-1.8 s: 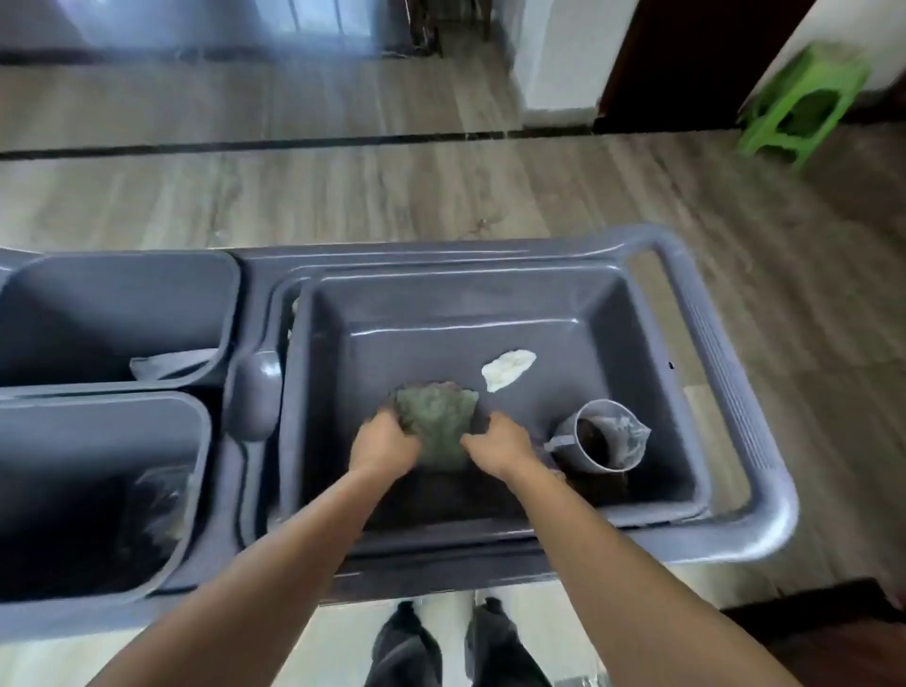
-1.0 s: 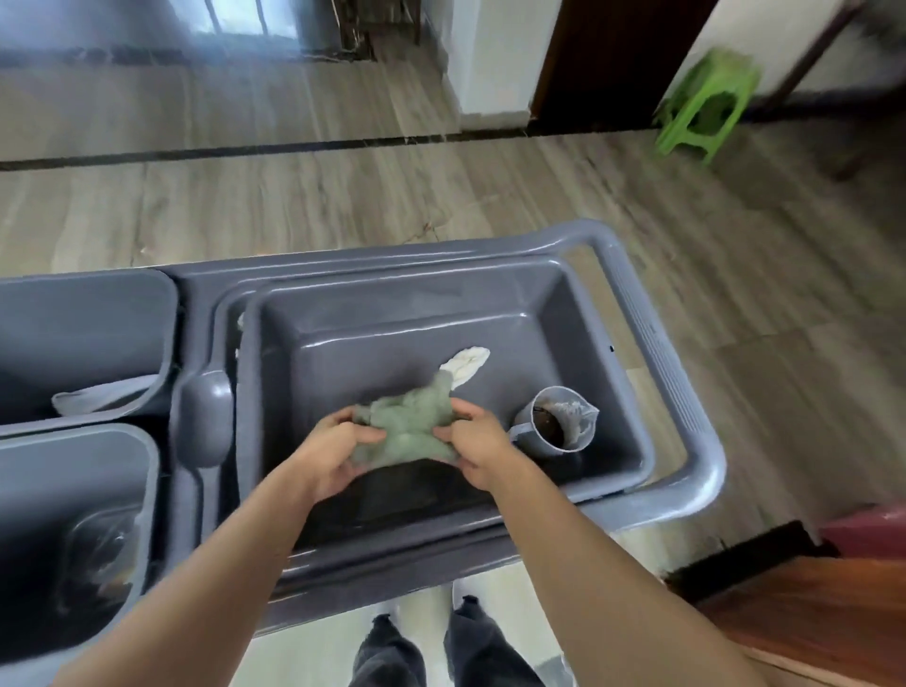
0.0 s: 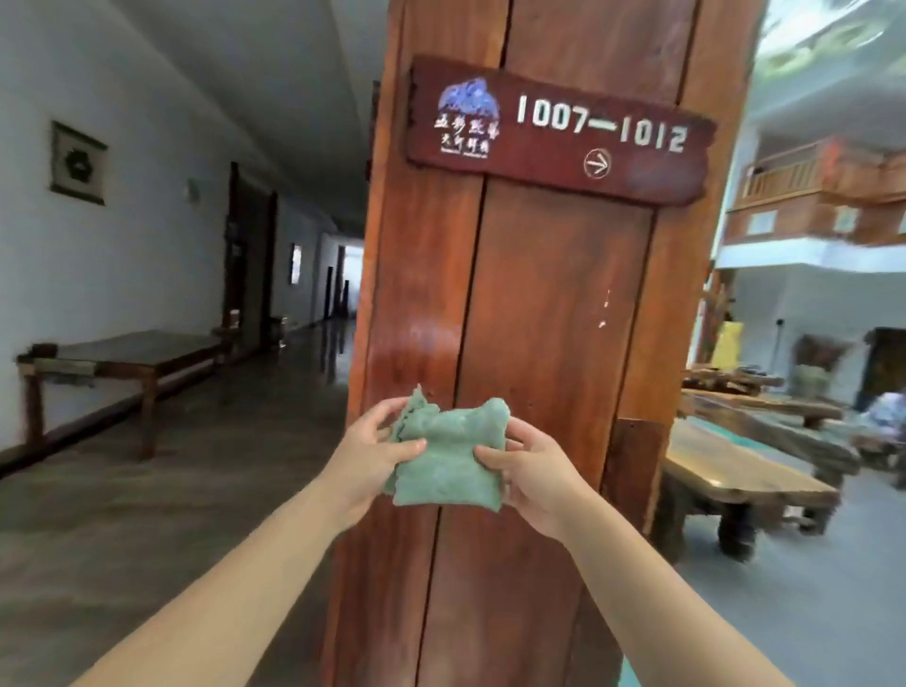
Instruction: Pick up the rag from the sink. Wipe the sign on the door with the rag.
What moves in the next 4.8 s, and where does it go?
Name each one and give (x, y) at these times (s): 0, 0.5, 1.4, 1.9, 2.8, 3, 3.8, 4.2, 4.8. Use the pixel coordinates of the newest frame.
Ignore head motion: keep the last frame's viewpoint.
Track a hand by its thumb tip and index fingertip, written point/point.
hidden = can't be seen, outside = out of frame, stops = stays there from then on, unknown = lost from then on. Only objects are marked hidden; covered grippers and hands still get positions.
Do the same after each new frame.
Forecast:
green rag: (449, 455) (531, 254) (513, 230) (494, 156) (658, 144) (531, 142) (554, 150) (607, 128) (662, 163)
left hand: (426, 450)/(422, 406) (511, 247)/(502, 174) (522, 206)/(536, 180) (502, 132)/(511, 115) (500, 129)/(470, 78) (485, 122)/(470, 71) (480, 118)/(463, 77) (483, 121)/(466, 76) (470, 139)/(451, 92)
right hand: (476, 456)/(465, 429) (568, 252)/(558, 231) (522, 223)/(534, 211) (488, 181)/(505, 115) (642, 147)/(687, 126) (506, 150)/(525, 107) (537, 164)/(530, 129) (573, 122)/(594, 89) (623, 128)/(662, 121)

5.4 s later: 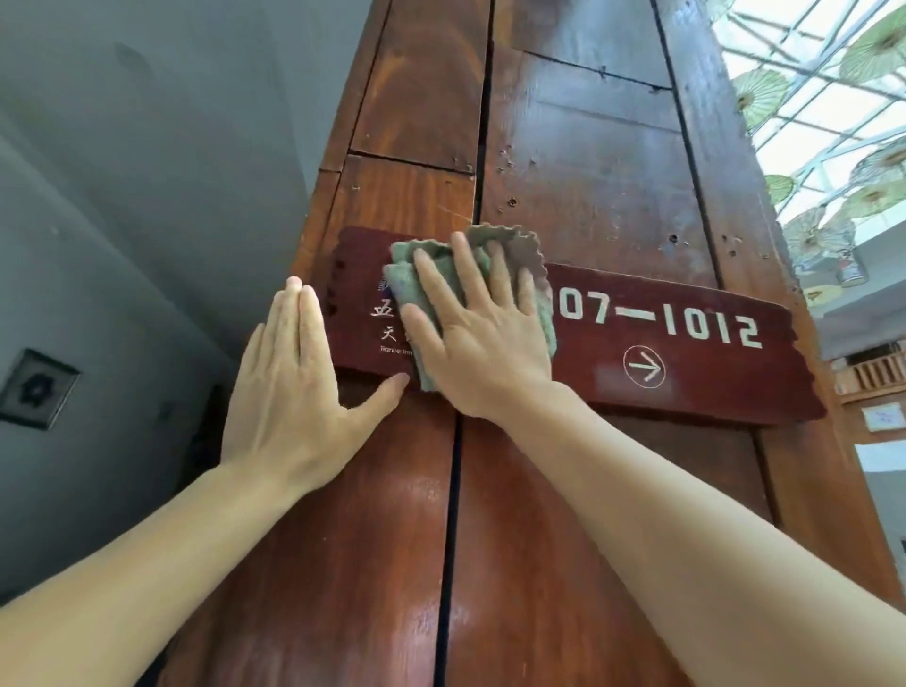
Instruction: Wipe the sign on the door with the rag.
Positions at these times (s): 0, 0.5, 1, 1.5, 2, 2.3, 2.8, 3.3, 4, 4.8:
green rag: (467, 297) (367, 304) (441, 324) (527, 342) (574, 360) (470, 347) (696, 377) (501, 345) (456, 417) (707, 433)
left hand: (399, 376)/(302, 284) (396, 411)/(304, 304) (396, 402)/(303, 313) (375, 390)/(293, 335) (376, 394)/(290, 355) (372, 399)/(288, 356) (371, 398)/(288, 358) (359, 400)/(287, 359) (352, 405)/(299, 359) (362, 403)/(300, 361)
right hand: (409, 307)/(420, 248) (322, 354)/(312, 292) (418, 373)/(388, 320) (491, 378)/(474, 316) (534, 399)/(521, 331) (443, 392)/(424, 323) (666, 421)/(658, 347) (469, 396)/(467, 308) (446, 438)/(440, 396) (692, 442)/(703, 442)

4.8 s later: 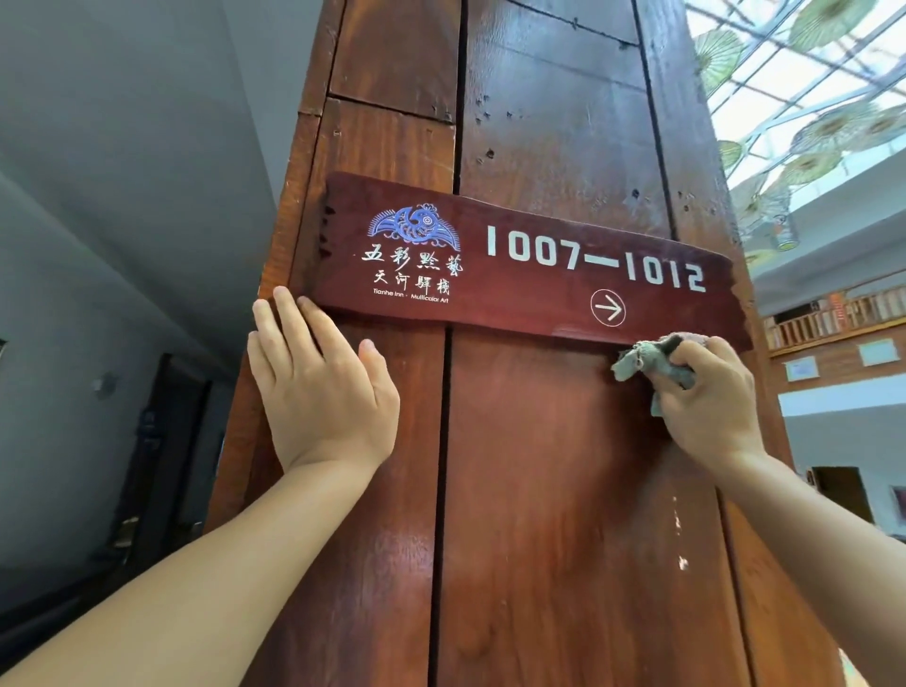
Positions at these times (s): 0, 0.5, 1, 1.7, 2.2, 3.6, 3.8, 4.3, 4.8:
green rag: (660, 364) (629, 309) (371, 298) (433, 312) (644, 337) (689, 249) (699, 283) (618, 233) (552, 241)
left hand: (360, 340)/(296, 303) (367, 342)/(290, 306) (357, 348)/(291, 306) (362, 349)/(291, 305) (399, 355)/(313, 330) (502, 384)/(420, 358) (502, 388)/(422, 358) (496, 394)/(417, 363) (496, 404)/(421, 365)
right hand: (646, 373)/(656, 372) (631, 313)/(640, 309) (388, 336)/(393, 276) (456, 337)/(438, 266) (656, 360)/(647, 301) (703, 247)/(741, 223) (707, 292)/(747, 256) (617, 218)/(646, 184) (556, 240)/(563, 211)

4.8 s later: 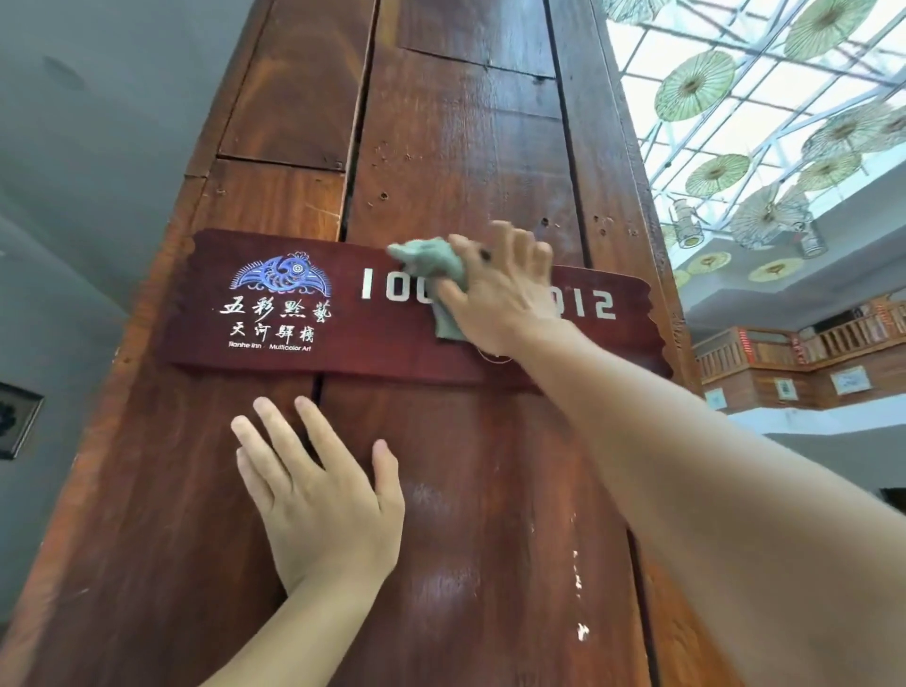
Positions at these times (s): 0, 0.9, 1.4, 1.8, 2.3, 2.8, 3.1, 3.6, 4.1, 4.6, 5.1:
green rag: (443, 276) (293, 265) (527, 281) (544, 271) (285, 261) (233, 310) (436, 327) (540, 333) (570, 301) (380, 352) (534, 351)
left hand: (372, 453)/(294, 415) (317, 502)/(294, 444) (318, 512)/(299, 439) (317, 524)/(297, 445) (317, 525)/(301, 448) (314, 524)/(300, 443) (314, 525)/(301, 446) (376, 507)/(295, 462) (373, 509)/(293, 460) (365, 512)/(297, 457) (353, 520)/(295, 456)
right hand: (439, 276)/(457, 246) (258, 272)/(315, 250) (496, 279)/(534, 257) (518, 254)/(556, 258) (238, 260)/(295, 235) (179, 329)/(212, 250) (402, 343)/(423, 274) (504, 336)/(542, 279) (539, 299)/(574, 252) (348, 369)/(354, 282) (510, 361)/(519, 286)

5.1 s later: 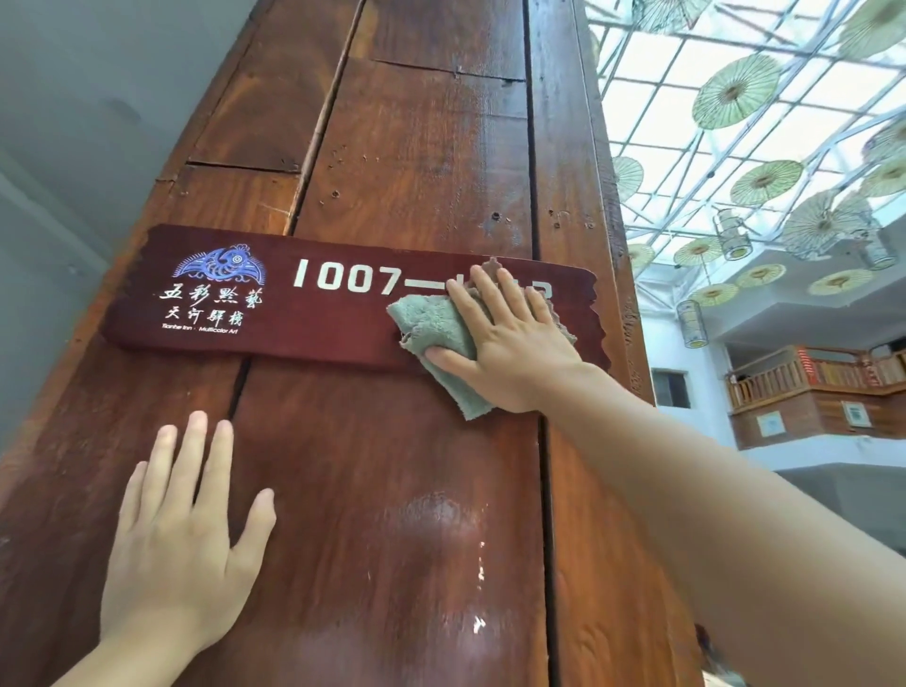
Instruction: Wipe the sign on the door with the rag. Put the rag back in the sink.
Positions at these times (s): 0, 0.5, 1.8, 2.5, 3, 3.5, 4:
green rag: (460, 340) (453, 299) (518, 341) hidden hidden hidden hidden
right hand: (428, 347)/(451, 277) (415, 300)/(460, 240) (483, 326)/(547, 292) unknown

